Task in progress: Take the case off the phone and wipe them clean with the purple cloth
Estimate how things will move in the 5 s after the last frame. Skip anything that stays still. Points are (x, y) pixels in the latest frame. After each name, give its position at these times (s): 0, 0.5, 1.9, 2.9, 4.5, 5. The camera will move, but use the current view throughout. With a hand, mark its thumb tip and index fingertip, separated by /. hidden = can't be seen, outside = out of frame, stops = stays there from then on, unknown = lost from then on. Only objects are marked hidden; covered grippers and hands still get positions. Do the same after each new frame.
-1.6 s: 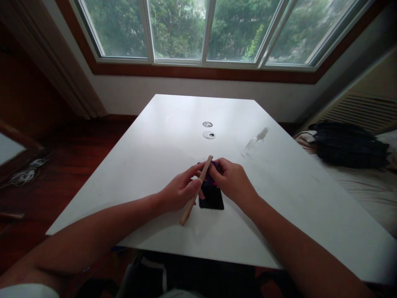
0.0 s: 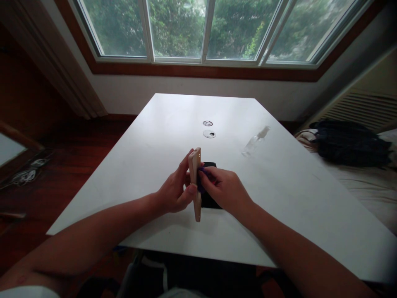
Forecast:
beige phone case: (195, 182) (183, 173) hidden (182, 171) (204, 200) (198, 202)
purple cloth: (203, 176) (200, 190) (215, 166) (212, 170) (212, 188) (208, 188)
left hand: (197, 188)/(196, 155) (174, 173)/(182, 154) unknown
right hand: (200, 174)/(198, 176) (196, 187)/(196, 191) (219, 165)/(209, 151) (211, 165)/(209, 169) (204, 178)/(204, 182) (206, 185)/(204, 189)

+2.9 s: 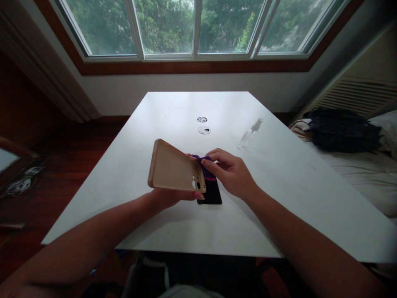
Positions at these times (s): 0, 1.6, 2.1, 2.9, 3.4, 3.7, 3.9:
beige phone case: (176, 169) (198, 197) (193, 200) (169, 174) (175, 182) (185, 190) (188, 194)
purple cloth: (206, 166) (207, 185) (203, 185) (196, 170) (200, 172) (204, 180) (204, 184)
left hand: (198, 204)/(188, 158) (206, 216)/(201, 168) (201, 203)/(195, 164) (199, 184)/(179, 147) (198, 188)/(180, 152) unknown
right hand: (204, 161)/(203, 165) (199, 174)/(199, 179) (201, 182)/(200, 186) (202, 178)/(193, 168) (206, 177)/(196, 172) (208, 178)/(201, 184) (206, 183)/(200, 188)

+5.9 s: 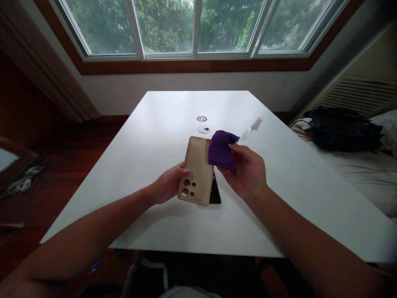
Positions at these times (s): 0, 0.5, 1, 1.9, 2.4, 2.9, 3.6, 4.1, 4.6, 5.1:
beige phone case: (197, 171) (197, 177) (200, 187) (198, 191) (196, 193) (197, 194) (199, 181) (200, 183) (199, 186) (196, 186)
purple cloth: hidden (239, 139) (217, 145) (207, 153) (207, 153) (211, 153) (216, 158) (212, 159) (209, 159) (210, 155)
left hand: (192, 172)/(204, 164) (189, 173)/(204, 168) (190, 176)/(199, 181) unknown

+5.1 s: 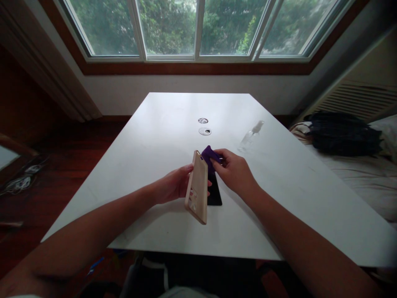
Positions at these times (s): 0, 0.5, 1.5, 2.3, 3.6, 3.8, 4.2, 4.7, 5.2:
beige phone case: (197, 188) (199, 185) (194, 188) (193, 187) (196, 191) (196, 193) (197, 187) (201, 176) (202, 178)
purple cloth: (210, 157) (206, 158) (202, 167) (201, 165) (206, 162) (208, 162) (208, 170) (209, 164) (210, 166)
left hand: (194, 165)/(210, 174) (192, 162)/(209, 172) (192, 163)/(208, 180) (193, 163)/(208, 180) (198, 187)/(202, 158) (200, 199)/(203, 159) (200, 205)/(199, 157) (199, 200)/(202, 159) (198, 196)/(207, 168)
right hand: (213, 160)/(209, 155) (207, 161)/(206, 159) (208, 166)/(201, 164) (208, 164)/(206, 165) (207, 162)/(206, 161) (205, 163)/(208, 166) (201, 173)/(208, 174) (208, 165)/(213, 150) (211, 165)/(206, 154)

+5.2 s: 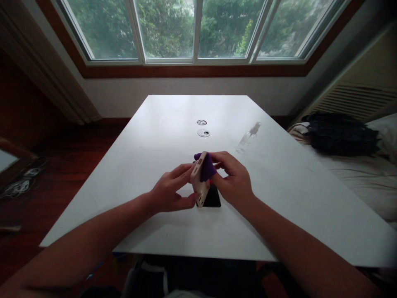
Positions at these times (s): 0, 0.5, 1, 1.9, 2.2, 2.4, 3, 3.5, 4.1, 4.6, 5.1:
beige phone case: (200, 180) (201, 182) (199, 193) (187, 190) (183, 186) (183, 186) (193, 186) (196, 199) (194, 195) (190, 191) (189, 190)
purple cloth: (208, 167) (208, 176) (207, 184) (192, 190) (194, 185) (196, 187) (208, 156) (206, 162) (206, 162) (207, 161) (204, 161)
left hand: (196, 198)/(205, 170) (200, 210)/(199, 169) (198, 225)/(199, 175) (194, 219)/(184, 170) (190, 211)/(171, 168) (190, 213)/(169, 166) (157, 208)/(183, 167) (204, 188)/(203, 170) (201, 188)/(205, 162) (194, 175)/(204, 163) (193, 170)/(204, 169)
right hand: (209, 167)/(204, 156) (204, 172)/(202, 163) (202, 179)/(197, 170) (194, 191)/(187, 185) (196, 185)/(187, 179) (198, 189)/(188, 183) (214, 160)/(208, 151) (214, 166)/(206, 157) (212, 162)/(206, 153) (211, 159)/(205, 156) (213, 161)/(203, 152)

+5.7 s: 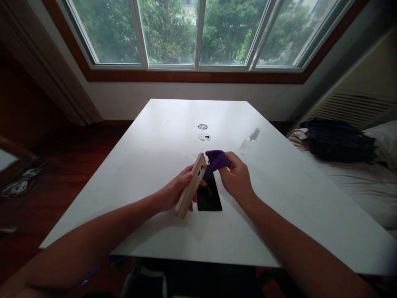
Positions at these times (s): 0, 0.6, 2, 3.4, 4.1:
beige phone case: (191, 185) (192, 190) (187, 173) (185, 168) (186, 168)
purple cloth: (216, 160) (210, 165) (191, 179) (192, 175) (193, 176)
left hand: (193, 172)/(203, 166) (195, 176)/(207, 173) (186, 162)/(193, 167) (191, 168)/(189, 163) (192, 170)/(190, 163)
right hand: (217, 161)/(212, 156) (210, 165)/(206, 159) (197, 180)/(193, 177) unknown

